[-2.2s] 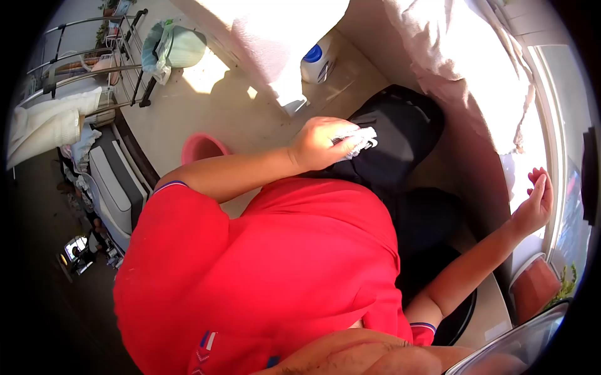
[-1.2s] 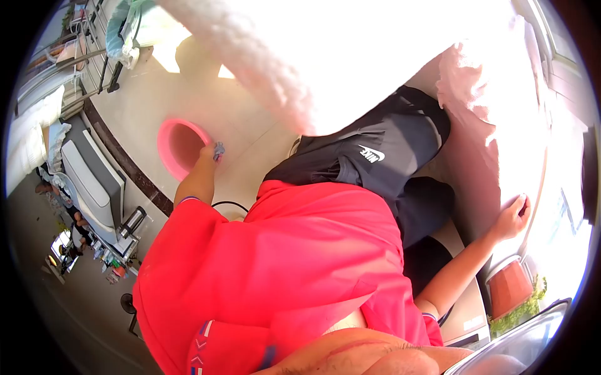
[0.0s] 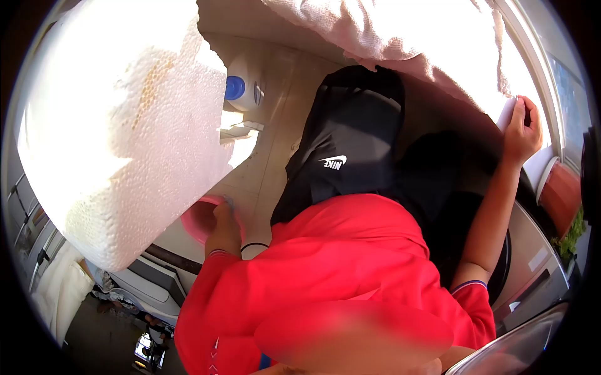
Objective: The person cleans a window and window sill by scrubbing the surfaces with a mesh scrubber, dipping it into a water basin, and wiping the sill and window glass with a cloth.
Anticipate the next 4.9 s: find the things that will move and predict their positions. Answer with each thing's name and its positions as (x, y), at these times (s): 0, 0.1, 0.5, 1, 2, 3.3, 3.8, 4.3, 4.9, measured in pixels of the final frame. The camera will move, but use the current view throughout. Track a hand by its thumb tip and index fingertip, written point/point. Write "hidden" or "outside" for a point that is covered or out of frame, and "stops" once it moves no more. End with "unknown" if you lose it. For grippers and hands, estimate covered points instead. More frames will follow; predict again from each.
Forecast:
silver mesh scrubber: (228, 203) (229, 200) (230, 178) (230, 178) (228, 178) (241, 209) (288, 167) (514, 175) (534, 184)
pink plastic basin: (208, 221) (211, 219) (220, 208) (229, 197) (232, 194) (232, 194) (232, 194) (232, 194) hidden
left hand: (229, 199)/(232, 205) (228, 196)/(230, 202) (226, 175)/(226, 182) (217, 147)/(212, 151) (227, 177)/(224, 177) (240, 204)/(233, 203) (284, 176)/(279, 168) (518, 167)/(520, 146) (527, 155)/(536, 135)
right hand: (522, 99)/(521, 96) (522, 100)/(521, 96) (522, 100)/(521, 96) (523, 100)/(523, 96) (525, 99)/(525, 96) (528, 107)/(528, 103) (526, 115)/(529, 110) (548, 190)/(535, 139) (538, 185)/(545, 183)

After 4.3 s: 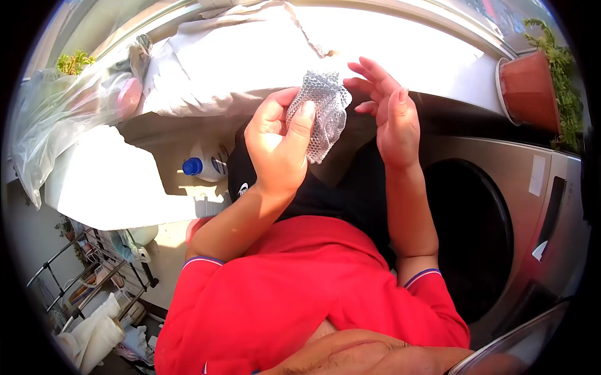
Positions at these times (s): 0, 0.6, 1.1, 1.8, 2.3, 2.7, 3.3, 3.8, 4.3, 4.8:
silver mesh scrubber: (320, 111) (452, 99) (460, 72) (458, 74) (471, 73) (401, 57) (352, 33) (368, 29) (383, 25) (479, 62)
left hand: (303, 103)/(303, 86) (337, 83)/(335, 58) (288, 40)/(288, 24) (300, 45)/(300, 30) (301, 47)/(300, 35) (298, 49)/(300, 38) (250, 44)/(250, 40) (256, 46)/(253, 42) stops
right hand: (401, 82)/(362, 58) (460, 95)/(466, 86) (443, 67)/(457, 65) (443, 67)/(459, 70) (450, 65)/(467, 67) (388, 63)/(404, 50) (346, 43)/(353, 31) (296, 34)/(301, 32) (380, 27)/(386, 32) (476, 61)/(478, 63)

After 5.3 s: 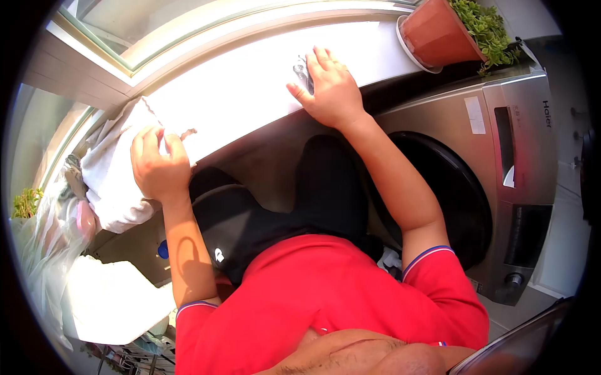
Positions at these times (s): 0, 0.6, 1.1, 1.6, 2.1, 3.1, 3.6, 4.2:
silver mesh scrubber: (304, 72) (240, 109) (243, 77) (246, 90) (315, 73) (329, 64) (320, 41) (241, 93)
right hand: (287, 85)/(312, 53) (231, 134)/(256, 81) (226, 100)/(252, 53) (231, 127)/(237, 77) (273, 117)/(297, 80) (330, 65)/(332, 66) (319, 42)/(321, 40) (237, 91)/(251, 78)

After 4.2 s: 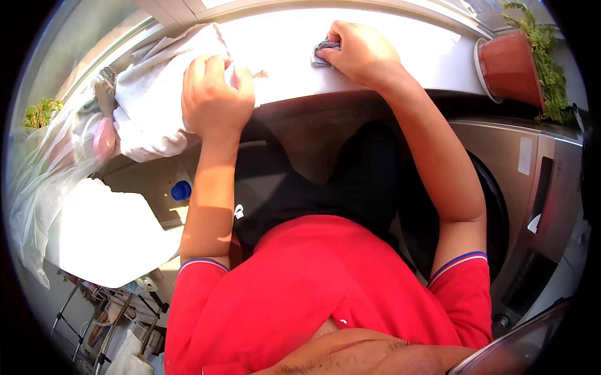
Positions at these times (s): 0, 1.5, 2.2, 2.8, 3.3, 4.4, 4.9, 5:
silver mesh scrubber: (325, 53) (331, 35) (381, 27) (324, 24) (431, 54) (425, 45) stops
left hand: (233, 65)/(228, 60) (231, 70)/(227, 64) (232, 69)/(226, 65) (229, 70)/(226, 66) (238, 68)/(233, 62) (275, 39)/(269, 33) (260, 64)/(239, 39) (247, 68)/(230, 47)
right hand: (323, 48)/(339, 41) (329, 32)/(336, 32) (377, 23)/(385, 26) (327, 21)/(334, 24) (432, 51)/(438, 58) (431, 48)/(434, 47) stops

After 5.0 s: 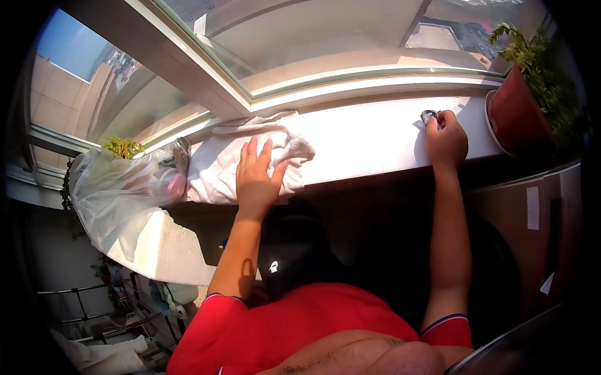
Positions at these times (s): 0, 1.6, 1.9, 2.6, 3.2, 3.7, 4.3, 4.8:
white cloth towel: (242, 159) (317, 7) hidden hidden outside hidden outside outside
left hand: (277, 160)/(265, 144) (374, 8)/outside unknown

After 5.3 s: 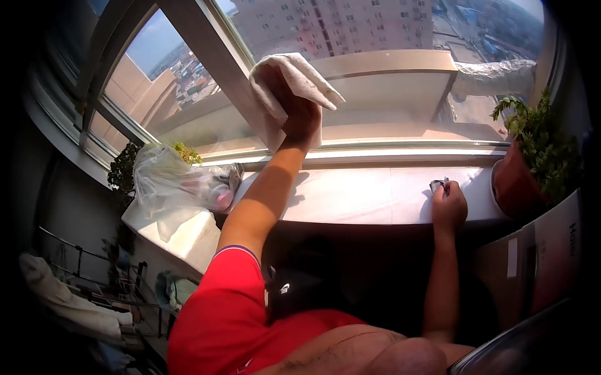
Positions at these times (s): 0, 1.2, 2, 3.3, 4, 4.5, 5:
white cloth towel: (291, 86) hidden outside (458, 25) (393, 129) (419, 118) (344, 122)

